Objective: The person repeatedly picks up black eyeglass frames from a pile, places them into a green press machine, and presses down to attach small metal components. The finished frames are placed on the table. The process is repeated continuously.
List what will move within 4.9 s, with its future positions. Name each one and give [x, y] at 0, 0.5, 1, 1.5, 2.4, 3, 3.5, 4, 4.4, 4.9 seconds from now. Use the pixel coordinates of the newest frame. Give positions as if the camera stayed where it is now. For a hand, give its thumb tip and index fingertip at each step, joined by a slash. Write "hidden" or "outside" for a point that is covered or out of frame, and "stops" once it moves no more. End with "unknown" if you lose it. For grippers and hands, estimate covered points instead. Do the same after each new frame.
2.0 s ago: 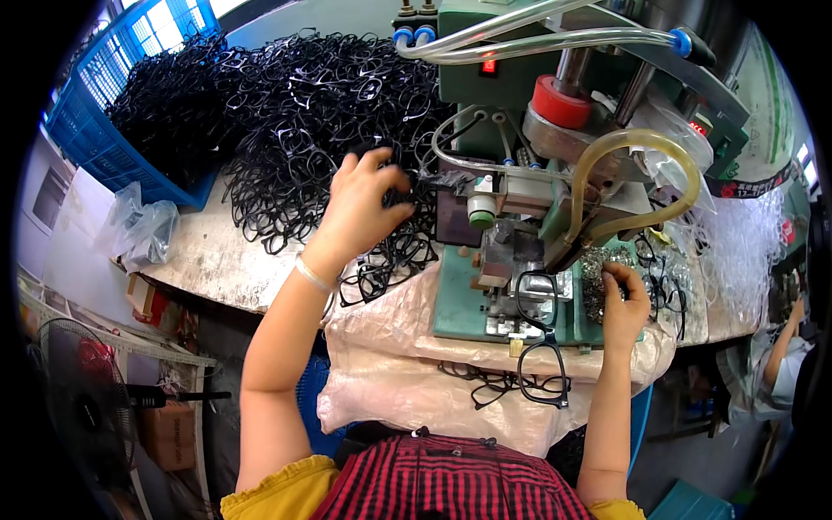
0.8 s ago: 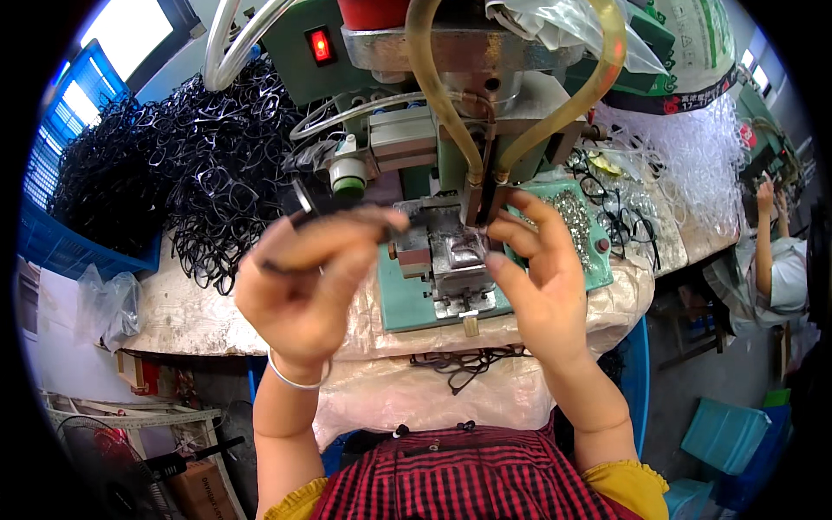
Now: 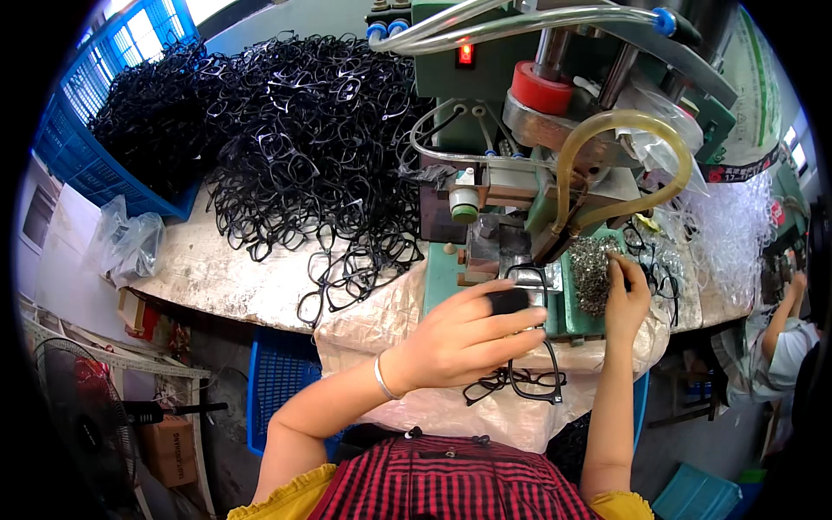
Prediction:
black eyeglass frame: [315, 287] [310, 290] [307, 292] [323, 263] [539, 333] [534, 332] [531, 333] [531, 333] [531, 333] hidden
black eyeglass frame: hidden hidden hidden hidden hidden hidden hidden hidden [378, 247] [337, 185]
left hand: [507, 348]/[537, 331] [415, 184]/[402, 160] [292, 291]/[304, 281] [319, 270]/[304, 272] [522, 346]/[549, 337] [490, 346]/[517, 330] [401, 195]/[392, 157] [399, 241]/[406, 236] [394, 239]/[372, 241] [328, 178]/[338, 173]
right hand: [615, 265]/[614, 257] [599, 265]/[597, 253] [600, 307]/[602, 297] [556, 261]/[580, 231] [598, 283]/[604, 284] [617, 273]/[619, 266] [600, 274]/[602, 262] [583, 284]/[585, 272] [552, 259]/[573, 232] [548, 309]/[579, 239]

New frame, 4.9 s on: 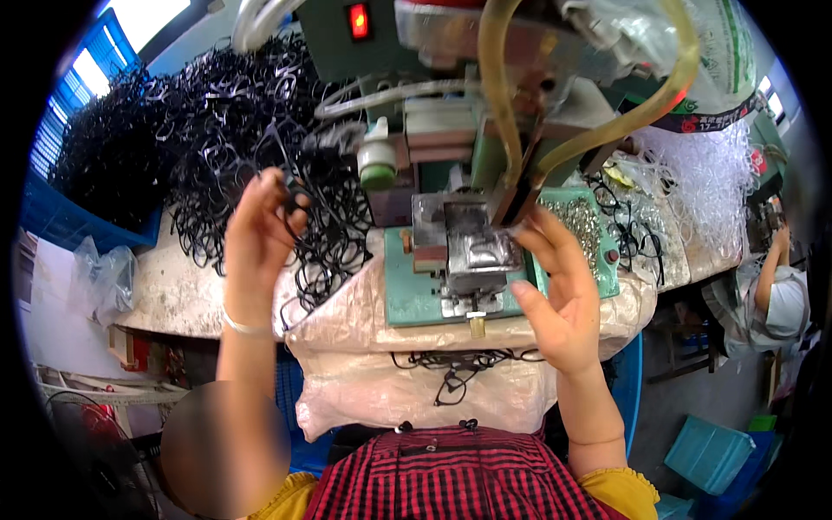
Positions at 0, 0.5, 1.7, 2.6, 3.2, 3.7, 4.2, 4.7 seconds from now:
black eyeglass frame: [283, 185] [485, 311] [511, 313] hidden hidden hidden hidden hidden
black eyeglass frame: hidden hidden [341, 258] [347, 150] [495, 311] stops
black eyeglass frame: hidden hidden hidden [224, 314] [224, 314] [224, 314] [301, 288] [306, 237]
left hand: [264, 181]/[275, 174] [476, 336]/[500, 325] [345, 244]/[333, 245] [375, 180]/[367, 171] [492, 332]/[509, 315] [236, 316]/[224, 291] [318, 270]/[313, 287] [307, 201]/[321, 214]
right hand: [511, 289]/[539, 207] [579, 242]/[585, 239] [583, 267]/[585, 260] [503, 239]/[529, 188] [567, 249]/[576, 240] [582, 238]/[584, 234] [580, 242]/[582, 234] [540, 231]/[545, 218]

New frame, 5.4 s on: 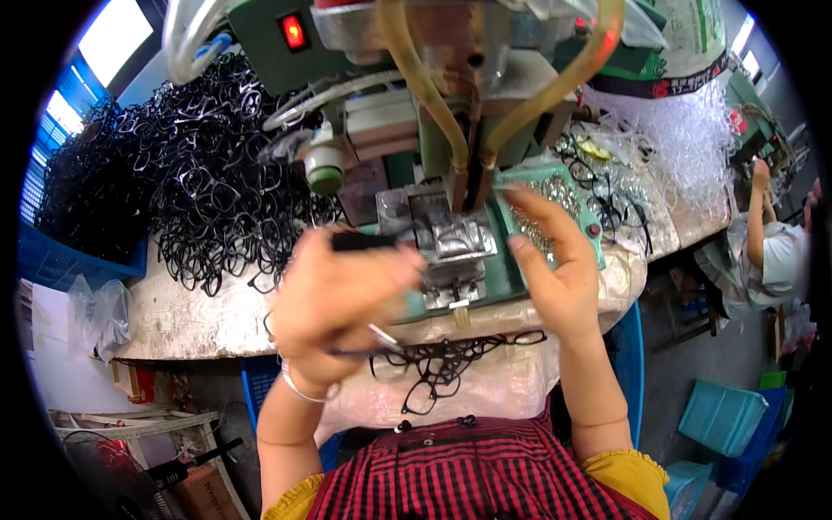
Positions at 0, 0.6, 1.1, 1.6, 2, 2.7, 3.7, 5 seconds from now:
black eyeglass frame: [364, 299] [477, 317] [470, 310] [470, 310] [470, 310] hidden hidden hidden
black eyeglass frame: hidden hidden hidden hidden [284, 209] [439, 428] [473, 303] hidden
left hand: [399, 298]/[405, 281] [466, 324]/[490, 304] [284, 260]/[282, 248] [222, 164]/[227, 168] [275, 209]/[279, 208] [436, 300]/[470, 331] [480, 357]/[472, 301] [297, 249]/[304, 225]
right hand: [512, 246]/[510, 203] [573, 203]/[572, 197] [565, 199]/[565, 187] [604, 267]/[608, 258] [487, 221]/[497, 197] [493, 246]/[493, 201] [544, 202]/[545, 193] [469, 224]/[491, 175]

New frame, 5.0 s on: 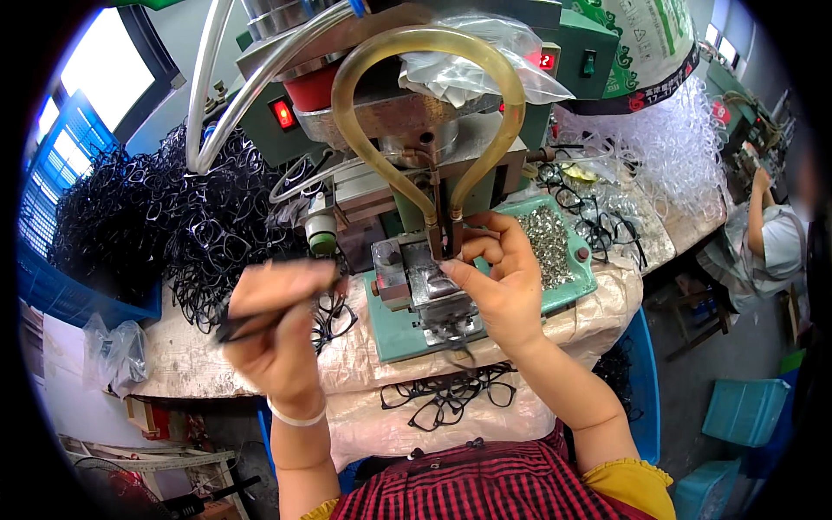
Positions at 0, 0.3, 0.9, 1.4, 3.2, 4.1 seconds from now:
black eyeglass frame: [266, 316] [424, 341] [482, 331] [498, 322] hidden hidden
black eyeglass frame: hidden hidden hidden hidden [380, 369] [497, 337]
left hand: [300, 299]/[304, 279] [433, 361]/[446, 344] [452, 361]/[460, 347] [353, 250]/[338, 240] [400, 339]/[406, 329] [263, 367]/[256, 356]
right hand: [450, 266]/[466, 219] [508, 268]/[513, 244] [527, 247]/[530, 239] [533, 234]/[533, 226] [481, 283]/[476, 235] [572, 247]/[573, 238]

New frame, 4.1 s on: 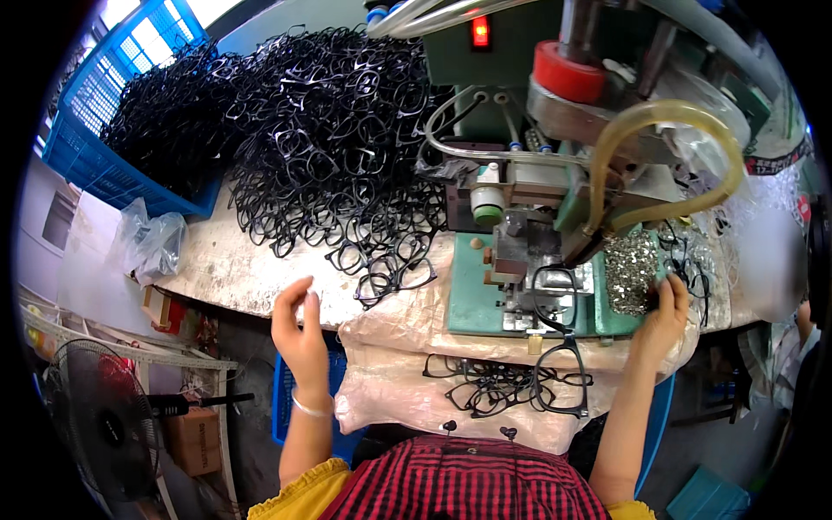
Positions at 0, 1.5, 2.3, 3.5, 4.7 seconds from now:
black eyeglass frame: hidden [358, 224] [549, 332] [531, 337] hidden
black eyeglass frame: hidden hidden hidden [367, 236] [396, 216]
left hand: [321, 297]/[316, 282] [469, 233]/[473, 193] [563, 313]/[586, 307] [365, 230]/[368, 225] [501, 243]/[489, 237]
right hand: [660, 281]/[663, 273] [580, 281]/[605, 229] [618, 261]/[619, 254] [630, 283]/[632, 271] [583, 275]/[613, 218]

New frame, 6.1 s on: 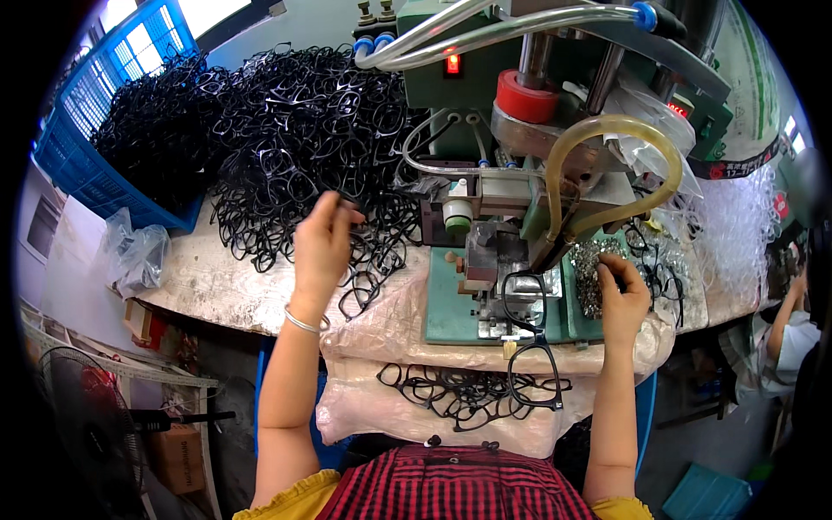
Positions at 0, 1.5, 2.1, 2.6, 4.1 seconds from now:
black eyeglass frame: hidden [508, 336] [543, 341] [543, 341] hidden
black eyeglass frame: hidden hidden hidden [343, 238] [522, 340]
left hand: [349, 210]/[353, 211] [539, 320]/[543, 340] [427, 327]/[418, 314] [355, 232]/[350, 228] [538, 317]/[539, 352]
right hand: [602, 269]/[602, 260] [604, 281]/[608, 274] [645, 293]/[642, 286] [607, 277]/[610, 266] [595, 287]/[601, 279]

